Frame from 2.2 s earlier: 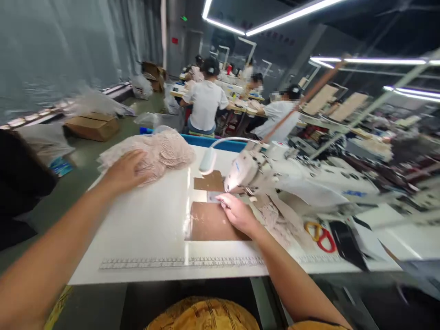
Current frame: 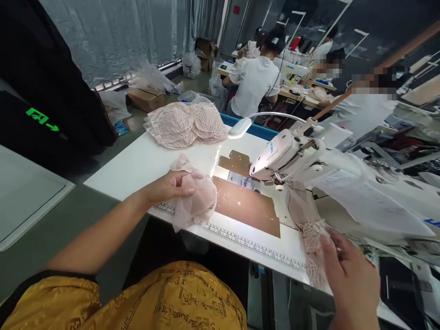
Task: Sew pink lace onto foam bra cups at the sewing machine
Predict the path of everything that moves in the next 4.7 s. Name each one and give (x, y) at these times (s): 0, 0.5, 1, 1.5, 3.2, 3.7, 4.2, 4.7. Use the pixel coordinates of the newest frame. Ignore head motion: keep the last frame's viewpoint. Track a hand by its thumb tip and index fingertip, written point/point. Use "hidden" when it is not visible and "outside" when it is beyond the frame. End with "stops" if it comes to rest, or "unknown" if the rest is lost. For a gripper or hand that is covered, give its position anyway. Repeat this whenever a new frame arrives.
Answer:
sheer pink mesh scrap: (194, 197) (194, 221) (195, 220) (199, 217) (188, 180) (156, 162) stops
pink lace bra cup with foam pad: hidden hidden hidden hidden hidden (209, 240) (217, 261) (217, 245)
black thread snips: hidden (213, 210) (210, 208) (263, 211) (287, 225) stops
left hand: (195, 191)/(202, 179) (197, 237)/(210, 233) (204, 241)/(217, 231) (203, 216)/(212, 206) (184, 194)/(187, 183) (197, 238)/(211, 230) (211, 247)/(226, 214) (200, 231)/(206, 230)

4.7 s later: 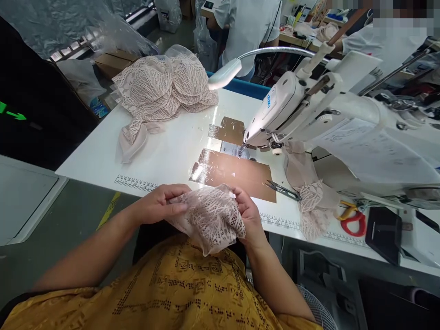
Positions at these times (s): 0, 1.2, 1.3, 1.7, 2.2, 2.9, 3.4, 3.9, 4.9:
pink lace bra cup with foam pad: (210, 218) (221, 237) (223, 204) (211, 184) (204, 205) (207, 212) (208, 210) (211, 204) hidden
left hand: (190, 208)/(198, 205) (181, 209)/(176, 219) (158, 182)/(196, 191) (211, 212)/(211, 193) (190, 228)/(205, 182) (204, 217)/(205, 211) (206, 203)/(209, 205) (212, 187)/(213, 196) unknown
right hand: (218, 211)/(219, 189) (262, 216)/(254, 220) (265, 203)/(258, 203) (233, 193)/(228, 189) (215, 211)/(220, 217) (210, 211)/(212, 215) (210, 200)/(214, 207) (223, 192)/(221, 188) (255, 170)/(252, 173)

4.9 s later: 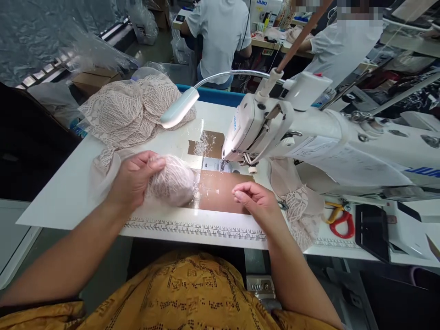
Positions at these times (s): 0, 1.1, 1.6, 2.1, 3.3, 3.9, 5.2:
sheer pink mesh scrap: (104, 170) (104, 170) (104, 170) (104, 170) (104, 170) (110, 163) hidden
pink lace bra cup with foam pad: hidden (190, 170) (202, 183) (201, 181) (200, 167) (170, 189) (122, 185)
right hand: (234, 193)/(231, 193) (216, 202)/(213, 207) (229, 187)/(220, 185) (230, 181)/(221, 177) stops

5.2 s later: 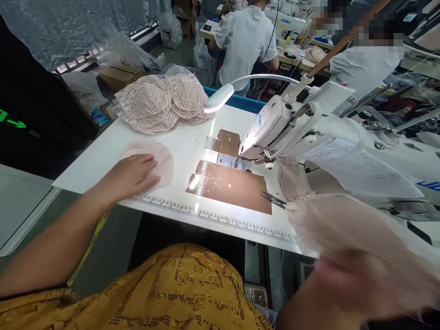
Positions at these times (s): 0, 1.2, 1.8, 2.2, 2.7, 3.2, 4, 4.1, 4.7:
pink lace bra cup with foam pad: (146, 165) (133, 162) stops
pink lace bra cup with foam pad: hidden (217, 225) (209, 207) (206, 208) (208, 192) (200, 215) (204, 218) (206, 216) (191, 162)
left hand: (164, 179)/(163, 164) (194, 221)/(206, 208) (199, 208)/(204, 204) (201, 211)/(207, 200) (208, 218)/(214, 201) (194, 226)/(204, 194) (208, 205)/(209, 204) (210, 201)/(209, 206) (184, 140)/(182, 145)

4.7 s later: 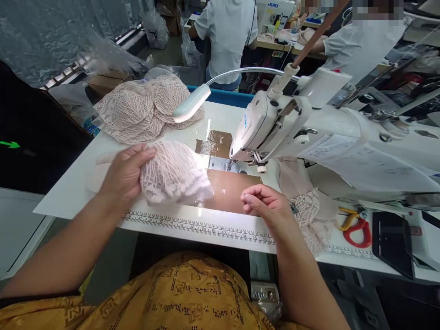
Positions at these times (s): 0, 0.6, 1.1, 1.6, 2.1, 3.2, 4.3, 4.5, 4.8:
pink lace bra cup with foam pad: (175, 174) (207, 170) (207, 168) (208, 165) (208, 162) (201, 204) (211, 202) (209, 200) (205, 192)
left hand: (164, 152)/(163, 157) (227, 186)/(219, 190) (227, 175)/(229, 174) (227, 171)/(231, 168) (221, 168)/(224, 158) (213, 184)/(210, 174) (222, 187)/(230, 176) (217, 185)/(228, 173) (214, 182)/(228, 168)
right hand: (243, 196)/(242, 198) (233, 186)/(225, 186) (236, 182)/(227, 174) (237, 182)/(228, 174) (239, 183)/(227, 175) (219, 195)/(214, 193) (238, 183)/(228, 175) (237, 182)/(227, 174) (235, 180)/(228, 173)

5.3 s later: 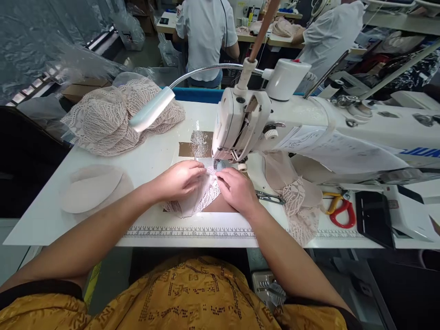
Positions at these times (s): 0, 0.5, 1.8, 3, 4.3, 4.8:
pink lace bra cup with foam pad: (195, 192) (197, 192) (190, 194) (196, 192) (185, 182) (186, 182)
left hand: (200, 182)/(209, 175) (204, 188)/(199, 189) (196, 181)/(188, 188) (194, 190)/(199, 189) (205, 195)/(214, 194) (205, 194)/(215, 193)
right hand: (221, 180)/(213, 175) (213, 181)/(209, 180) (205, 175)/(205, 178) (212, 196)/(214, 200) (225, 202)/(217, 203) (227, 199)/(218, 197)

